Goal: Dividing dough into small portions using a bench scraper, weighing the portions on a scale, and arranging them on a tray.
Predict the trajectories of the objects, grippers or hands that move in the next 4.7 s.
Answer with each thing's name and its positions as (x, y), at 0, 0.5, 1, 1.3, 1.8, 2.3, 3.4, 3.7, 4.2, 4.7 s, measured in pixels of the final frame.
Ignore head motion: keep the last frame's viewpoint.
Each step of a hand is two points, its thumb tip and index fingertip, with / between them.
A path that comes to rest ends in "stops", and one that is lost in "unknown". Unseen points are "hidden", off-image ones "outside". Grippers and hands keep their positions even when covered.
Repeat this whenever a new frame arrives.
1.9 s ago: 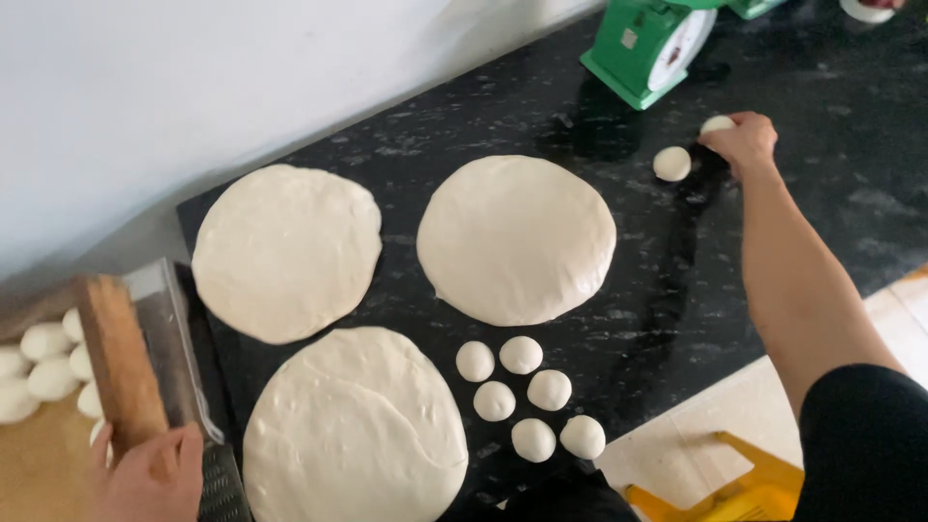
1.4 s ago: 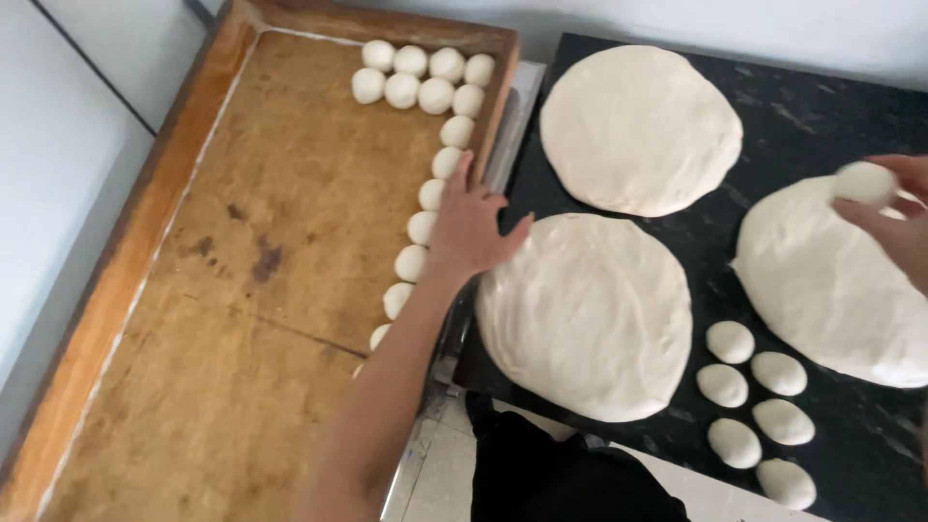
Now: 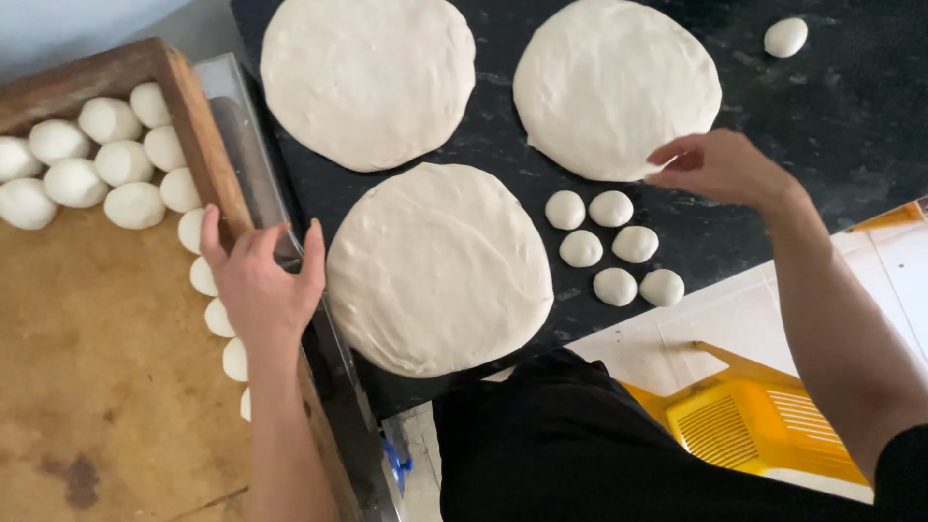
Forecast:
small dough ball: (610, 207) (606, 209) (612, 179) (277, 184) (92, 222) stops
small dough ball: (566, 209) (566, 209) (566, 209) (566, 209) (566, 209) (566, 209) (147, 217) (10, 239) (41, 241) (41, 241)
left hand: (315, 229)/(291, 232) (320, 232)/(298, 236) (292, 245)/(277, 244) (272, 255)/(268, 258) (276, 254)/(264, 251) (285, 240)/(271, 239) (277, 245)/(270, 251) (273, 238)/(249, 220) (258, 236)/(261, 246) (308, 219)/(298, 224)
right hand: (653, 183)/(658, 163) (604, 233)/(610, 187) (607, 194)/(615, 165) (269, 228)/(234, 181) (85, 239)/(10, 212) (466, 161)/(458, 140) (162, 251)/(91, 228) (12, 253)/outside (129, 191)/(84, 165) (645, 241)/(656, 206)

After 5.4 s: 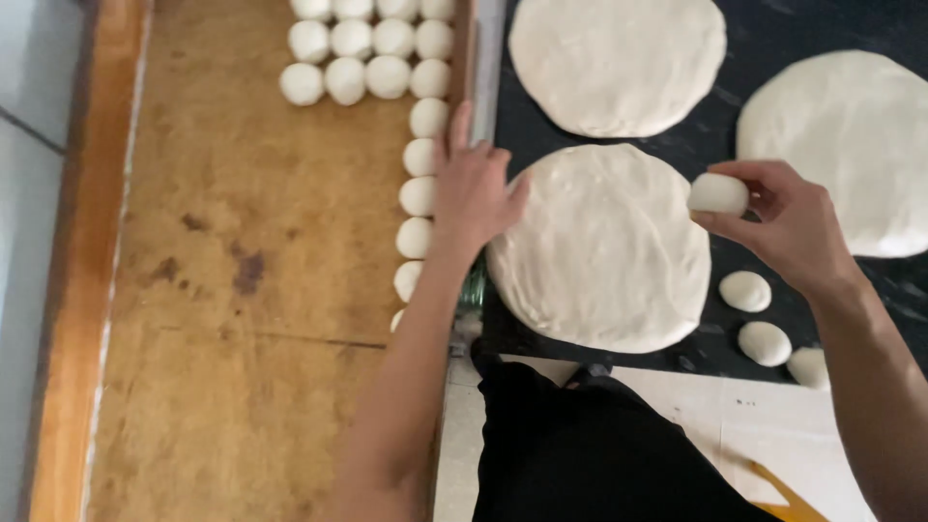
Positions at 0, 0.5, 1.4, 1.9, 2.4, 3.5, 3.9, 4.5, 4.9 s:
small dough ball: (718, 196) (381, 113) (388, 120) stops
small dough ball: (809, 367) (809, 367) (810, 368) (825, 335) (416, 125) (348, 124) stops
small dough ball: (764, 344) (764, 344) (764, 344) (764, 344) (764, 344) (764, 344) (755, 344) (442, 156) (380, 163)
left hand: (527, 174)/(502, 172) (511, 171)/(502, 153) (536, 169)/(520, 166) (531, 215)/(517, 200) (507, 205)/(486, 205) (528, 205)/(509, 188) (528, 213)/(510, 199) (512, 214)/(495, 183) (510, 207)/(497, 201)
right hand: (702, 224)/(716, 178) (384, 122)/(339, 82) (817, 366)/(826, 332) (817, 348)/(838, 314) (414, 150)/(387, 111) (782, 298)/(797, 275) (750, 359)/(762, 325) (440, 184)/(409, 147) (381, 175)/(353, 149)

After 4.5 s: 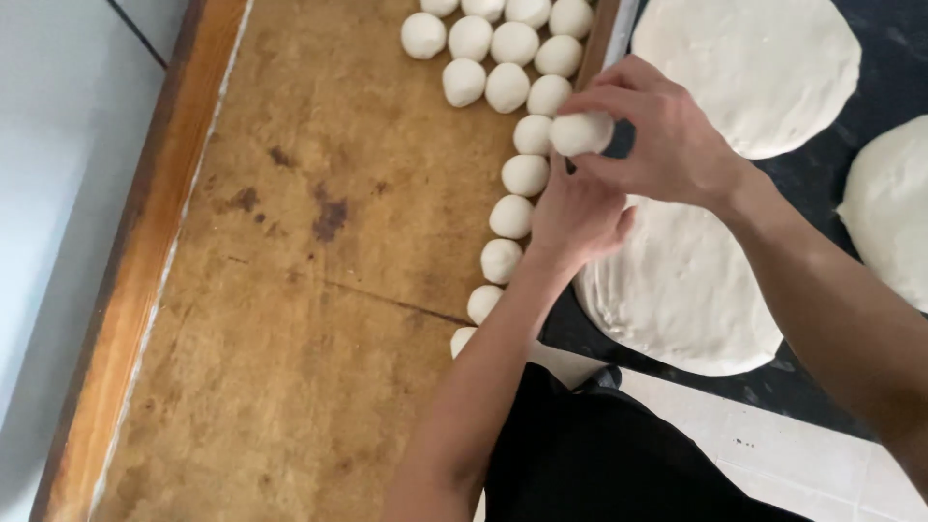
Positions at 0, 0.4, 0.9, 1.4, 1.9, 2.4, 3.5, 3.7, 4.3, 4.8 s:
small dough ball: (581, 132) (489, 130) stops
small dough ball: (819, 335) (819, 335) (819, 335) (817, 332) (738, 162) (414, 73) hidden hidden (414, 77) (414, 77)
small dough ball: outside outside outside outside hidden hidden outside outside outside (413, 127)
left hand: (630, 208)/(615, 172) (627, 200)/(609, 191) (645, 202)/(613, 193) (636, 215)/(614, 190) (632, 211)/(603, 201) (619, 199)/(620, 158) (590, 198)/(573, 192) (586, 201)/(570, 195) (647, 223)/(616, 211) (618, 212)/(608, 201)
right hand: (586, 160)/(566, 114) (501, 140)/(476, 108) (841, 239)/(847, 214) (808, 337)/(838, 309) (728, 185)/(751, 134) (419, 84)/(379, 42) outside outside outside (437, 140)/(398, 93)

